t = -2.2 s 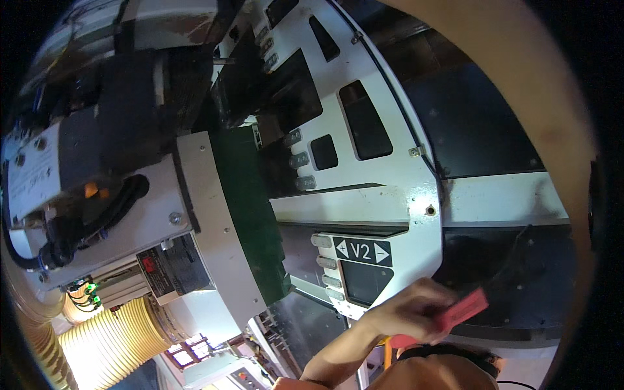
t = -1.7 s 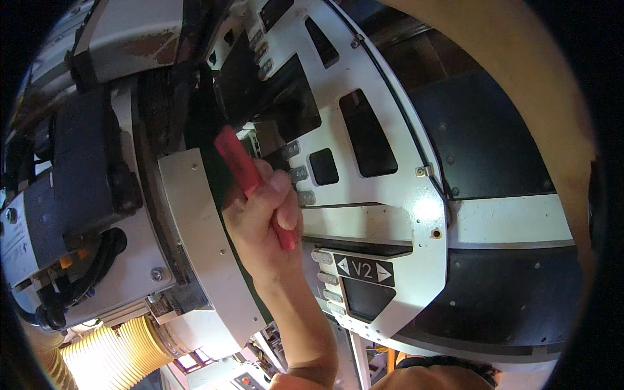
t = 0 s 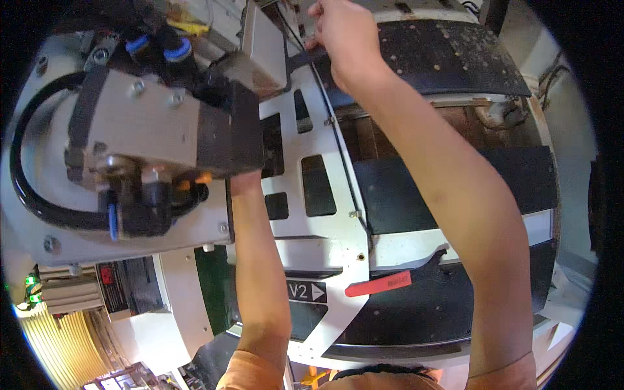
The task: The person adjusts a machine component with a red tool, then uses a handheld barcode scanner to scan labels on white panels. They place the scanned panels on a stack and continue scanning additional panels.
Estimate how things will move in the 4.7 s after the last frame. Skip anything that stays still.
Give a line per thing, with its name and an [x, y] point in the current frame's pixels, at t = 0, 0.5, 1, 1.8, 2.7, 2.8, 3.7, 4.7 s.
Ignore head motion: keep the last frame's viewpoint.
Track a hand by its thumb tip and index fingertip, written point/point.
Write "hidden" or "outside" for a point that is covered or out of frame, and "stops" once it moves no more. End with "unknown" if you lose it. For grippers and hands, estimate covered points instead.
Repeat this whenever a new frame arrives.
flat black steel wrench: [305, 58] [307, 61] [301, 65] [285, 52] [275, 53] [275, 63] [387, 319] [371, 377]
black collet nut: hidden hidden hidden hidden hidden hidden [329, 245] [317, 367]
left hand: [217, 133]/[234, 119] [228, 119]/[232, 101] [217, 124]/[221, 112] [221, 122]/[230, 112] [231, 118]/[236, 104] [238, 123]/[244, 110] [326, 236]/[339, 231] [283, 366]/[320, 353]
right hand: outside/[309, 15] outside/[308, 19] outside/[305, 22] [311, 22]/[302, 45] [296, 40]/[298, 55] [284, 72]/[291, 81] [400, 330]/[396, 324] outside/[395, 380]

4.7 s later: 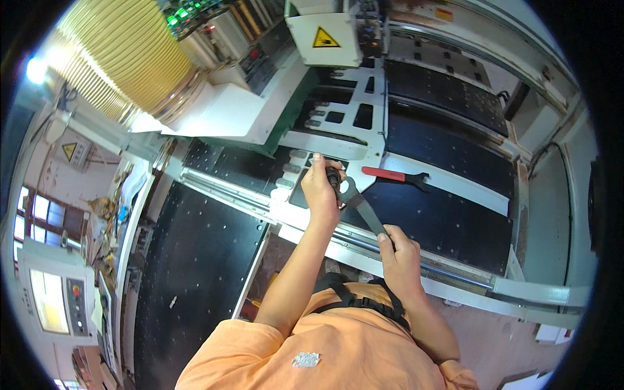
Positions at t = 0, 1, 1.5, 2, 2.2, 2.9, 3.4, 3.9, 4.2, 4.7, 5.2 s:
black collet nut: [332, 178] [299, 258] [265, 347] [253, 361] [250, 365] [238, 378] [228, 389] [239, 373] [242, 372] [243, 374] hidden
yellow air blow gun: hidden [264, 306] [264, 306] [264, 306] [266, 303] [275, 289] [281, 281] [266, 353] [254, 359] [258, 351] [268, 331]
left hand: [316, 155]/[339, 167] [281, 241]/[299, 241] [239, 336]/[271, 330] [237, 357]/[247, 355] [218, 385]/[232, 382] [225, 375]/[235, 374] outside/[226, 383] [230, 375]/[235, 370] [233, 373]/[239, 369] [230, 372]/[238, 369] [175, 311]/[171, 310]
right hand: [383, 237]/[382, 232] [389, 225]/[394, 210] [263, 344]/[250, 346] [248, 357]/[250, 353] [240, 350]/[242, 342] [209, 330]/[216, 330] [271, 284]/[276, 284] [266, 358]/[257, 349] [261, 370]/[260, 359] [262, 360]/[265, 348] [272, 335]/[274, 326]

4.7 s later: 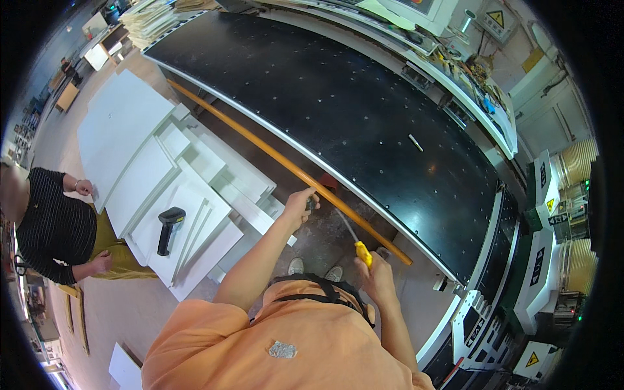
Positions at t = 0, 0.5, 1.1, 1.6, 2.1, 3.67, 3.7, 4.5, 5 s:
black collet nut: [311, 203] hidden hidden hidden [287, 247] [287, 270] [287, 271] [304, 277] [305, 302]
silver router bit: [415, 142] [415, 142] [392, 163] [316, 252] [304, 242] [292, 269] [292, 271] [300, 266] [301, 286]
yellow air blow gun: [363, 253] [400, 271] [432, 286] [404, 263] [346, 258] stops
left hand: [316, 186]/[318, 198] [409, 144]/[407, 137] [383, 174]/[379, 173] [312, 263]/[309, 263] [297, 255]/[295, 253] [293, 286]/[290, 270] [293, 286]/[290, 270] [318, 286]/[315, 276] [321, 315]/[320, 293]
right hand: [356, 260]/[366, 262] [386, 280]/[390, 279] [433, 277]/[423, 273] [413, 250]/[407, 248] [326, 246]/[316, 228] [301, 269]/[305, 264] [301, 270]/[302, 262] [300, 249]/[293, 258] [300, 281]/[290, 289]

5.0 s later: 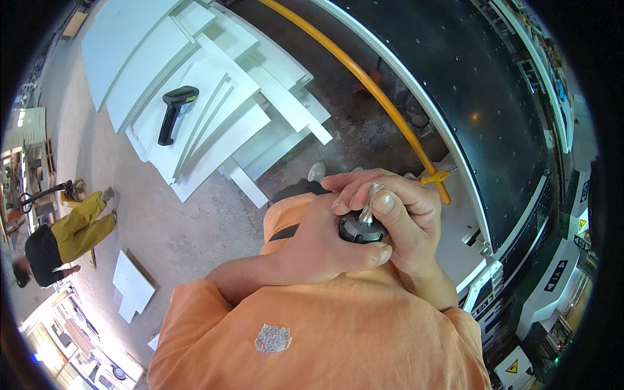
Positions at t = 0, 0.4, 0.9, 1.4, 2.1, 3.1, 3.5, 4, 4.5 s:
black collet nut: [362, 227] [366, 235] [371, 232] [372, 229] [366, 217] [375, 207] [369, 206] [372, 219] [376, 222]
silver router bit: [371, 203] [375, 208] [380, 205] [381, 202] [373, 190] [405, 191] [393, 188] [390, 190] [393, 193]
left hand: [382, 252]/[384, 217] [385, 258]/[387, 210] [389, 255]/[393, 202] [391, 250]/[393, 199] [387, 238]/[386, 192] [390, 215]/[370, 179] [394, 223]/[362, 173] [388, 249]/[386, 203] [392, 249]/[391, 190]
right hand: [374, 193]/[350, 203] [384, 202]/[354, 213] [392, 202]/[360, 214] [394, 196]/[362, 212] [380, 179]/[351, 191] [427, 190]/[392, 179] [413, 181]/[377, 177] [402, 180]/[367, 181] [406, 186]/[375, 200]

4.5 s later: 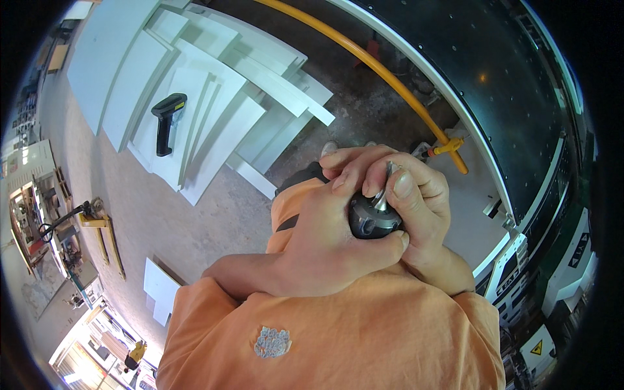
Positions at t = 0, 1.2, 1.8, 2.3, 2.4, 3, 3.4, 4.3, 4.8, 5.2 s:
black collet nut: [374, 215] [373, 221] [372, 223] [386, 194] [407, 193] [506, 319] [504, 329] [527, 329] hidden hidden
silver router bit: [385, 185] [385, 190] [384, 189] [409, 181] [426, 193] hidden hidden [524, 326] hidden hidden
left hand: [395, 244]/[390, 176] [394, 251]/[388, 205] [393, 247]/[388, 197] [406, 216]/[391, 174] [418, 219]/[412, 181] [490, 327]/[513, 321] [495, 332]/[507, 329] [526, 331]/[526, 326] [530, 319]/[534, 316] [529, 311]/[536, 309]
right hand: [399, 175]/[364, 194] [405, 184]/[361, 201] [403, 184]/[365, 204] [416, 188]/[414, 134] [426, 211]/[435, 164] [501, 336]/[514, 299] [484, 344]/[486, 334] [512, 339]/[513, 335] [524, 331]/[526, 332] [522, 327]/[526, 329]

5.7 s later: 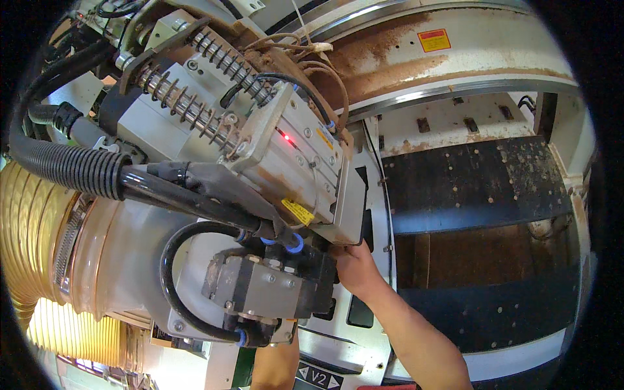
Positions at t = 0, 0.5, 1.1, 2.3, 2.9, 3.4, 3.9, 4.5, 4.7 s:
left hand: [301, 258]/[286, 249] [302, 262]/[288, 253] [302, 260]/[289, 251] [303, 253]/[292, 245] [303, 250]/[293, 242] [305, 252]/[295, 244] stops
right hand: [326, 249]/[320, 228] [328, 250]/[317, 225] [323, 245]/[308, 230] [319, 254]/[308, 235] [323, 248]/[307, 225] [319, 246]/[308, 222] [322, 249]/[310, 229] [330, 249]/[326, 223] [320, 247]/[312, 224]

